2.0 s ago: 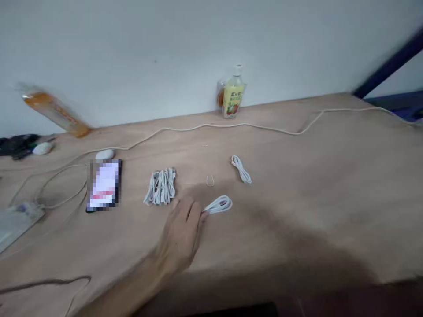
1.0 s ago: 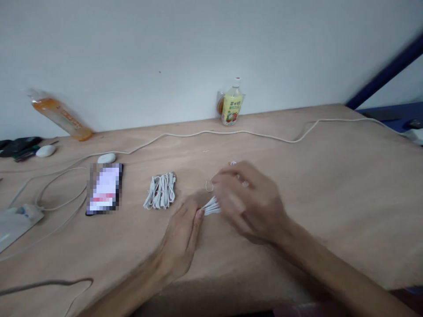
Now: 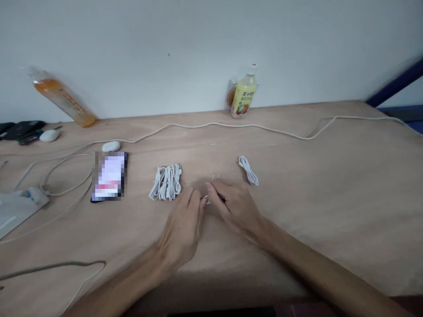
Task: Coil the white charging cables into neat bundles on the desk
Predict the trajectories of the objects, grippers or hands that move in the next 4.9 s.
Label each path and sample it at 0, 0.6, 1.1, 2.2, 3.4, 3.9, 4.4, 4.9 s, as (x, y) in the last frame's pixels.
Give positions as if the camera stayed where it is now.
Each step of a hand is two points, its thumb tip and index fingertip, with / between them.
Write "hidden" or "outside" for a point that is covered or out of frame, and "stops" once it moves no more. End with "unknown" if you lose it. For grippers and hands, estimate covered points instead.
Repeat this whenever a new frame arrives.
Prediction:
coiled white charging cable: (207, 201) (201, 204) (202, 206) (211, 203) (213, 208) (212, 209) (217, 207) (219, 206)
left hand: (203, 200)/(205, 211) (205, 205)/(213, 197) (203, 205)/(211, 199) (208, 200)/(211, 216) (218, 199)/(210, 223) (215, 200)/(207, 224) (216, 199)/(209, 223) (219, 200)/(213, 223)
right hand: (209, 184)/(212, 204) (210, 188)/(223, 209) (210, 192)/(221, 211) (214, 188)/(220, 208) (214, 189)/(224, 213) (211, 195)/(215, 207) (213, 192)/(222, 214) (214, 190)/(223, 213)

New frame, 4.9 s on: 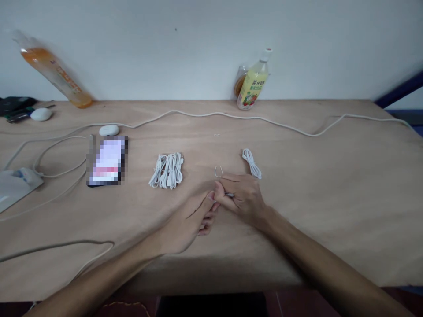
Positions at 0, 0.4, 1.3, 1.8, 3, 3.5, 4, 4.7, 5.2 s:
coiled white charging cable: (221, 196) (221, 196) (198, 170) (200, 170) (198, 170) (201, 171) (207, 176) (208, 181) (213, 180)
white twist tie: (218, 171) (218, 171) (217, 171) (215, 171) (204, 180) (203, 181) (200, 179) (203, 183) (204, 181)
left hand: (222, 191)/(214, 212) (220, 190)/(214, 212) (206, 168)/(193, 191) (206, 168)/(194, 192) (198, 167)/(192, 194) (203, 171)/(196, 196) (210, 177)/(201, 200) (212, 179)/(200, 204) (214, 181)/(204, 203)
right hand: (217, 181)/(225, 203) (216, 181)/(224, 202) (219, 177)/(216, 178) (217, 174)/(215, 177) (213, 178)/(213, 187) (211, 181)/(211, 187) (210, 183)/(211, 188) (207, 186)/(208, 167) (206, 187)/(213, 171)

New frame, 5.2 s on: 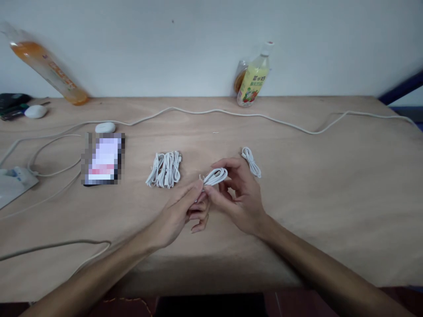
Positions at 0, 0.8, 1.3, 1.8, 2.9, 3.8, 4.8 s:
coiled white charging cable: (211, 180) (207, 184) (209, 186) (206, 190) (208, 187) (209, 192) (213, 189)
white twist tie: (202, 180) hidden hidden hidden (211, 185) (212, 188) (214, 184)
left hand: (212, 181)/(202, 203) (207, 185)/(188, 209) (209, 191)/(193, 207) (208, 182)/(212, 194) (216, 189)/(214, 181) (219, 194)/(214, 186) (213, 188)/(216, 181)
right hand: (204, 187)/(211, 170) (200, 200)/(201, 196) (207, 190)/(211, 197) (202, 192)/(214, 200) (212, 182)/(214, 194) (210, 181)/(218, 197) (213, 175)/(220, 190)

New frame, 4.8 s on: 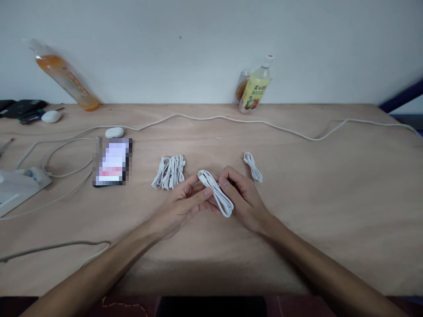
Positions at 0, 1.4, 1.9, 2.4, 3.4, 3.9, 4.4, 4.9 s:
left hand: (217, 190)/(220, 184) (217, 190)/(217, 187) (215, 188)/(219, 182) (217, 191)/(220, 183) (220, 193)/(215, 185) (219, 192)/(215, 185) (219, 189)/(213, 178) (214, 193)/(217, 166)
right hand: (217, 178)/(223, 193) (217, 184)/(223, 191) (215, 181)/(220, 194) (214, 183)/(222, 202) (211, 178)/(215, 197) (212, 181)/(215, 202) (213, 182)/(220, 197) (214, 177)/(225, 195)

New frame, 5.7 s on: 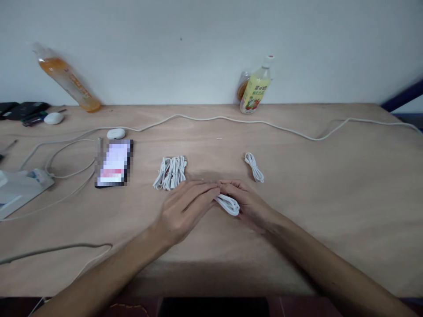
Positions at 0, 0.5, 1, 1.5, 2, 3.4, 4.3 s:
coiled white charging cable: (223, 202) (214, 186) (213, 191) (214, 193) (216, 193) (216, 188) (219, 191)
left hand: (211, 201)/(227, 191) (216, 193)/(214, 191) (219, 188)/(209, 170) (217, 187)/(215, 165) (217, 188)/(214, 169) (223, 193)/(219, 192) (213, 185)/(206, 164)
right hand: (210, 186)/(215, 195) (214, 181)/(223, 198) (217, 186)/(229, 204) (218, 187)/(230, 207) (220, 185)/(226, 204) (219, 180)/(227, 199) (222, 180)/(229, 199)

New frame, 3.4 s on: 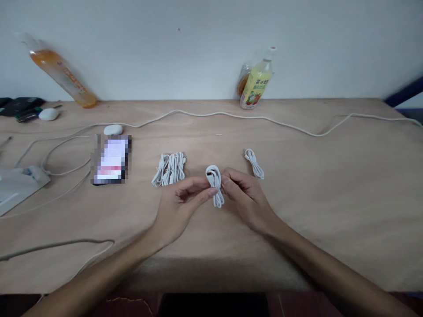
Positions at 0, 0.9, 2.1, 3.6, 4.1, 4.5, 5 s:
coiled white charging cable: (215, 185) (219, 188) (214, 188) (212, 187) (211, 186) (212, 186) (215, 195)
left hand: (223, 190)/(219, 189) (212, 182)/(205, 160) (226, 191)/(214, 191) (219, 184)/(217, 169) (219, 187)/(217, 168) (219, 186)/(218, 168) (221, 189)/(218, 163)
right hand: (219, 177)/(226, 196) (221, 176)/(229, 196) (218, 180)/(227, 199) (215, 182)/(221, 196) (210, 180)/(216, 184) (211, 179)/(217, 184) (215, 175)/(209, 173)

